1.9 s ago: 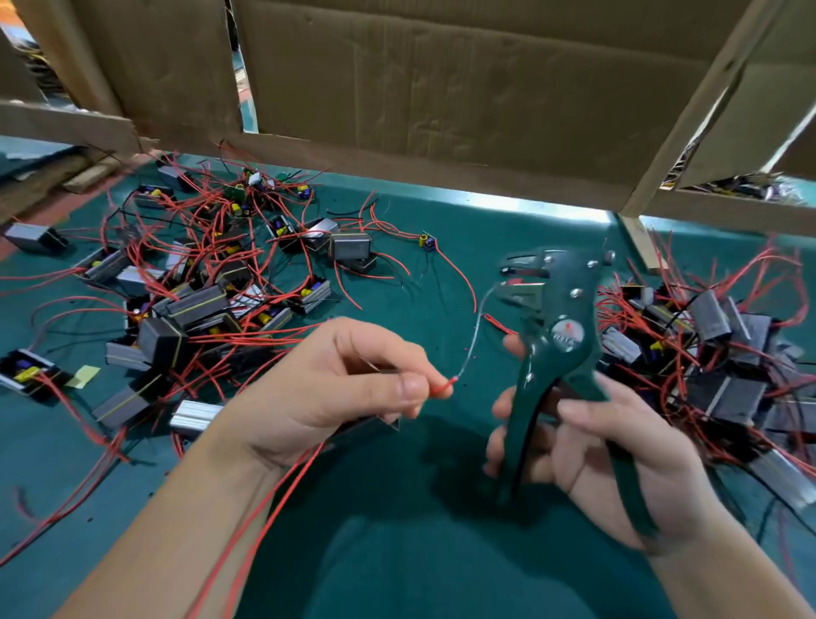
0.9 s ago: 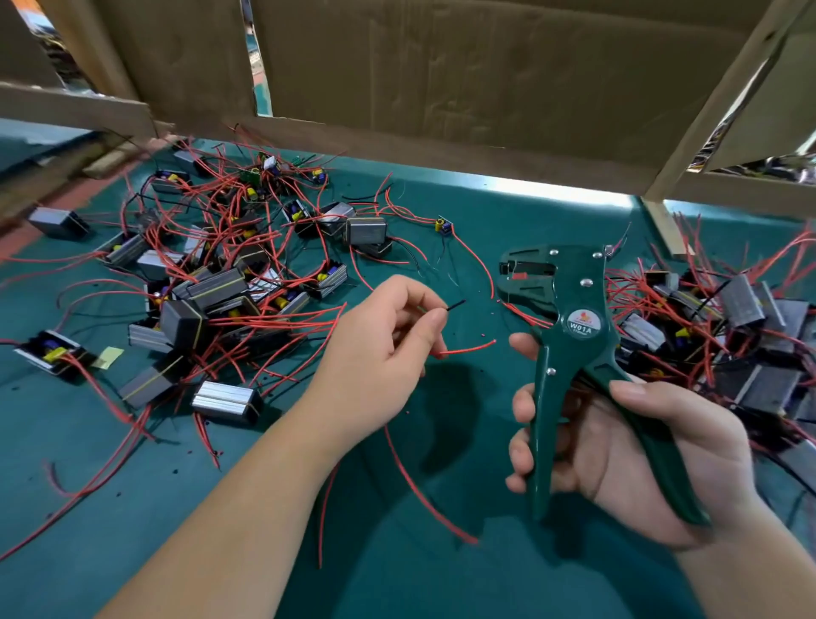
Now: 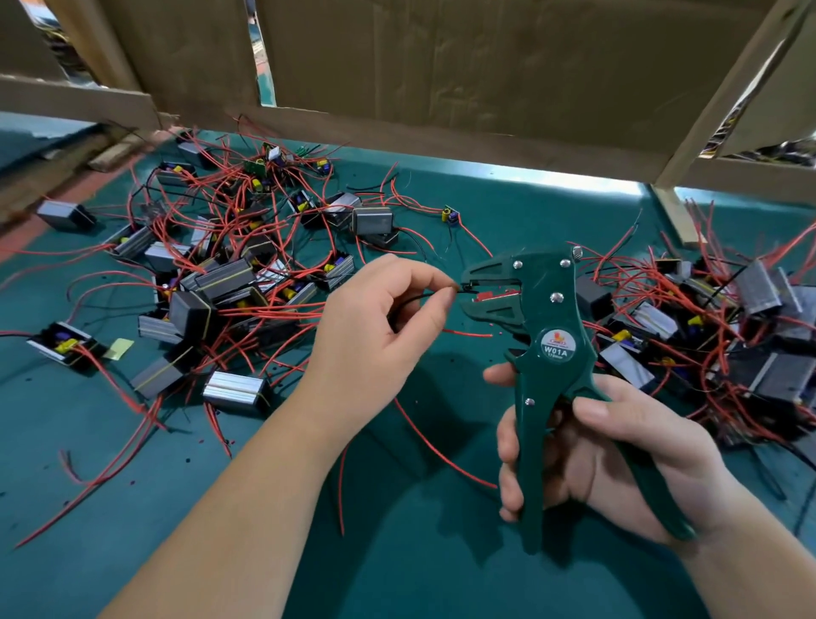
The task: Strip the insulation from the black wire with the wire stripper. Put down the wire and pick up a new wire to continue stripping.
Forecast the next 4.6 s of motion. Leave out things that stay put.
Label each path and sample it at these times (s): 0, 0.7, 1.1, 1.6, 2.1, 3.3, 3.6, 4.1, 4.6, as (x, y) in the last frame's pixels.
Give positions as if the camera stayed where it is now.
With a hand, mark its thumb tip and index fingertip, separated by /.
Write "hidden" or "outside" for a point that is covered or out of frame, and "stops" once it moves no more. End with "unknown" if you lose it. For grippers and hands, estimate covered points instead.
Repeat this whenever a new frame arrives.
green wire stripper: (555, 351) (560, 358) (560, 359) (561, 347) (615, 317) (630, 312) (634, 302) (652, 300) (634, 303)
small metal module with red and black wires: (237, 391) (237, 391) (237, 391) (237, 391) (237, 391) (237, 391) (251, 378) (324, 370) (397, 362)
left hand: (446, 291)/(458, 289) (449, 289)/(458, 289) (450, 296)/(458, 289) (461, 345)/(455, 252) (437, 310)/(421, 303) (344, 334)/(370, 277) (351, 288)/(382, 240) (355, 322)/(407, 252) (444, 383)/(434, 376)
right hand: (553, 394)/(482, 373) (570, 385)/(490, 397) (576, 379)/(493, 396) (531, 371)/(500, 388) (599, 372)/(534, 333) (615, 352)/(567, 310) (657, 363)/(574, 297) (668, 356)/(594, 290) (644, 364)/(578, 306)

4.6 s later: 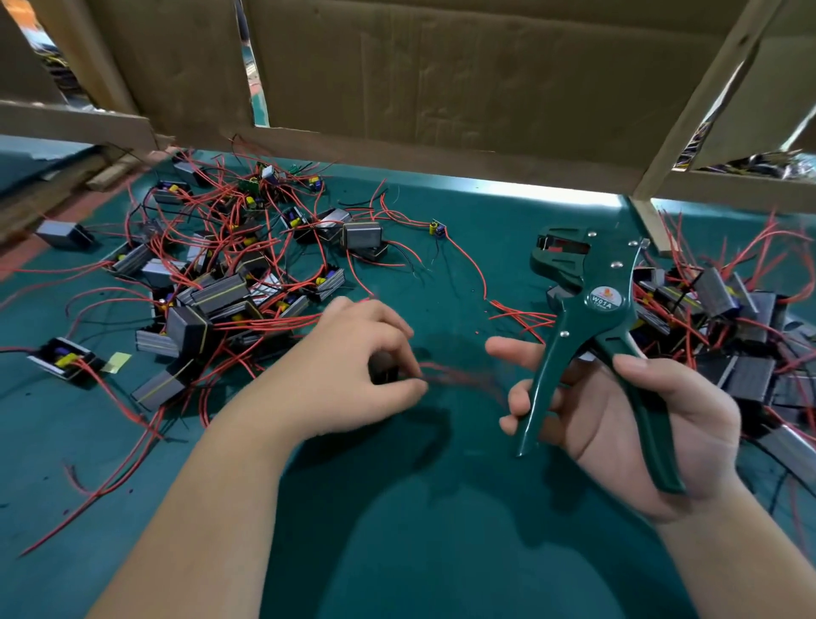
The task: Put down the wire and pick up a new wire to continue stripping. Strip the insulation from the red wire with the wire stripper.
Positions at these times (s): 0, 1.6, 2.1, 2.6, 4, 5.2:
green wire stripper: (599, 309) hidden (546, 335) (544, 357) (530, 355) hidden
small metal module with red and black wires: (383, 368) (412, 350) (399, 359) (363, 318) (386, 329) (379, 321)
left hand: (430, 388)/(422, 382) (467, 343)/(459, 349) (447, 303)/(459, 308) (438, 301)/(445, 296) (450, 329)/(445, 313) (437, 311)/(441, 316)

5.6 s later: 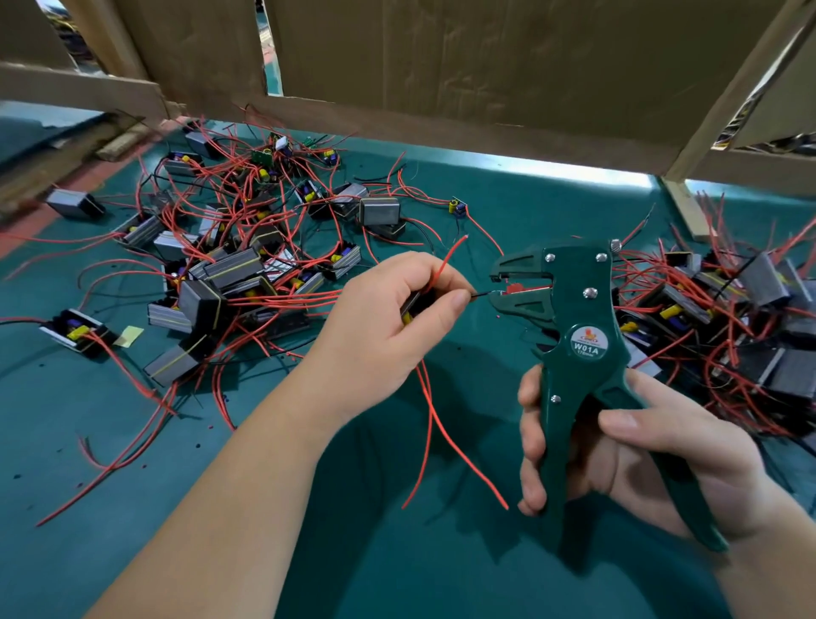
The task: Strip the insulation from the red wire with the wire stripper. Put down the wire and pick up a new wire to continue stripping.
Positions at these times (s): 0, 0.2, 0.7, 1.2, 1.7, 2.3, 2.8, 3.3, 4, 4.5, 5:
green wire stripper: hidden hidden (592, 356) (589, 360) (587, 321) (624, 287) (626, 300) (630, 300) (627, 303) (616, 308) (591, 320)
small metal module with red and black wires: (418, 304) (414, 299) (430, 302) (428, 304) (439, 319) hidden hidden hidden hidden hidden hidden
left hand: (464, 293)/(471, 295) (461, 283)/(474, 284) (478, 287)/(489, 290) (472, 290)/(482, 290) (485, 307)/(469, 277) (431, 299)/(391, 233) (348, 285)/(359, 247) (313, 323)/(340, 266) (420, 303)/(426, 277) (426, 322)/(434, 296) (442, 310)/(439, 317)

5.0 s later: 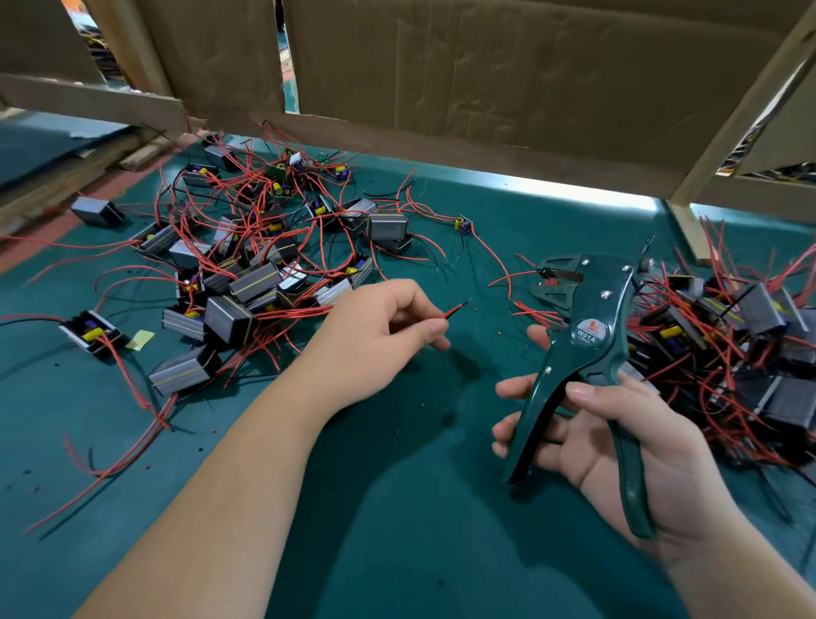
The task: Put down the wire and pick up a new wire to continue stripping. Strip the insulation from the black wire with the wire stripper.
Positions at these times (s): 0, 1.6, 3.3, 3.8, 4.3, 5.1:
green wire stripper: (587, 341) (559, 375) (564, 381) (579, 367) (599, 346) (634, 320)
small metal module with red and black wires: hidden hidden (403, 322) (410, 329) (434, 336) (570, 320)
left hand: (442, 325)/(440, 331) (456, 289)/(457, 290) (471, 294)/(473, 301) (472, 287)/(471, 300) (444, 343)/(451, 278) (353, 316)/(360, 270)
right hand: (564, 399)/(519, 339) (541, 427)/(495, 415) (202, 503)/(208, 488) unknown

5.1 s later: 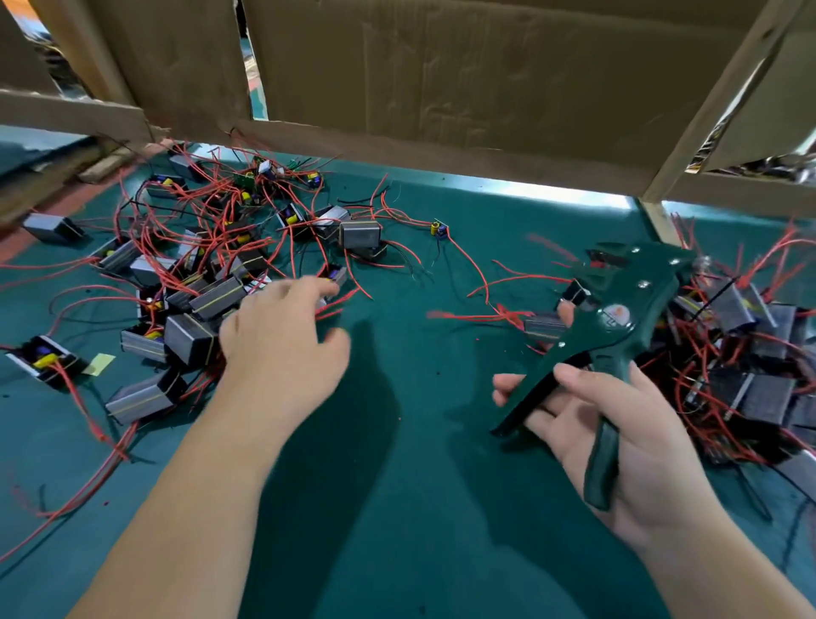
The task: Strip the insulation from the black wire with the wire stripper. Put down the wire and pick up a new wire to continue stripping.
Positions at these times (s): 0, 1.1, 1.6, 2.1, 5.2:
green wire stripper: (608, 325) (549, 351) (524, 366) (648, 326) hidden
yellow-striped metal module with red and black wires: (217, 299) (358, 337) (402, 388) (451, 445) hidden
left hand: (326, 330)/(332, 281) (261, 228)/(300, 197) unknown
right hand: (546, 376)/(541, 325) (546, 394)/(461, 347) (514, 398)/(442, 377) (597, 366)/(527, 312) unknown

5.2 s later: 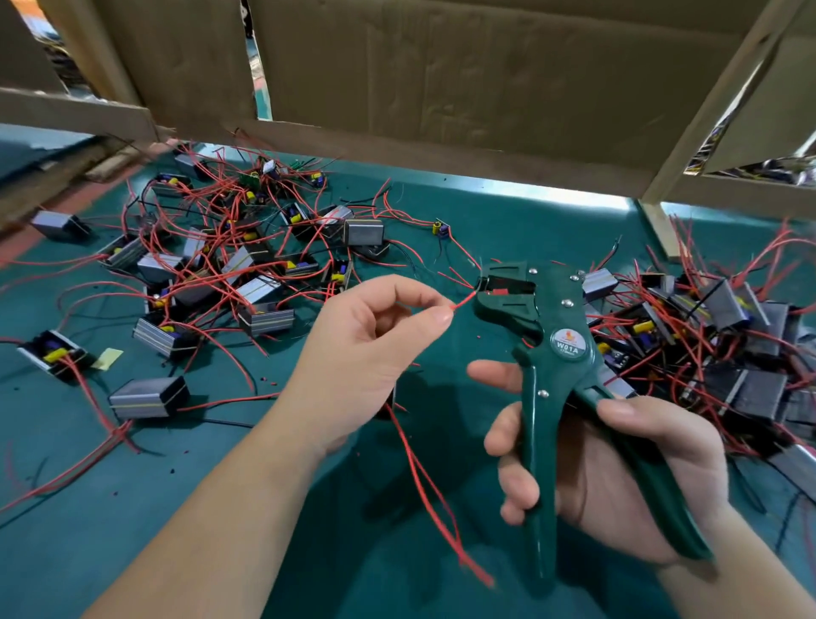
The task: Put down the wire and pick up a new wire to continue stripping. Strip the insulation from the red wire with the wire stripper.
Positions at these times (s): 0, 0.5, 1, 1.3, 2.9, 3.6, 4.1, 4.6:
yellow-striped metal module with red and black wires: hidden hidden hidden hidden hidden (377, 389) (400, 375) (418, 364)

